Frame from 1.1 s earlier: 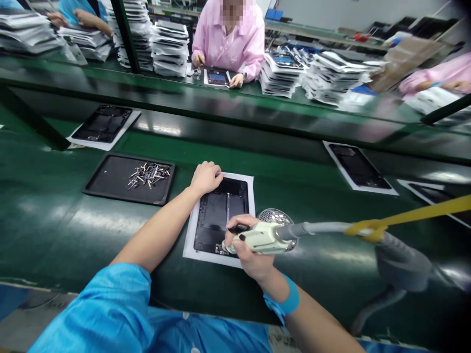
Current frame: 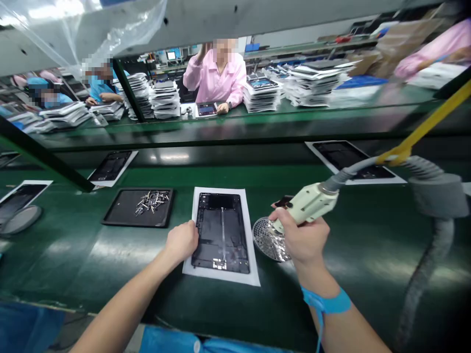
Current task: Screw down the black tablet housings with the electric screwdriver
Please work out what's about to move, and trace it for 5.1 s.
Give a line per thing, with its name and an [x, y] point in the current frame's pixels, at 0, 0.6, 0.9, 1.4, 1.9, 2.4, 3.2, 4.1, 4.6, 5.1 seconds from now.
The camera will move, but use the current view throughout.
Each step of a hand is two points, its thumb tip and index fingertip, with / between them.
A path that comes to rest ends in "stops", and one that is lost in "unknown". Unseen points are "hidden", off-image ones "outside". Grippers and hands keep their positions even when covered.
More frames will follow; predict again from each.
cream electric screwdriver: [308, 206] [300, 204] [298, 205] [292, 204] [295, 204] [280, 203] [272, 207] stops
black tablet housing on white sheet: [222, 233] [199, 158] [199, 159] [198, 160] [180, 162] stops
left hand: [192, 227]/[191, 231] [186, 157]/[182, 156] [213, 197]/[214, 197] [192, 179]/[197, 180] [225, 226]/[225, 229] stops
right hand: [274, 207]/[277, 212] [273, 206]/[275, 205] [272, 206]/[274, 204] [270, 206]/[269, 206] [275, 208]/[275, 200] [264, 208]/[265, 207] [256, 213]/[255, 209] stops

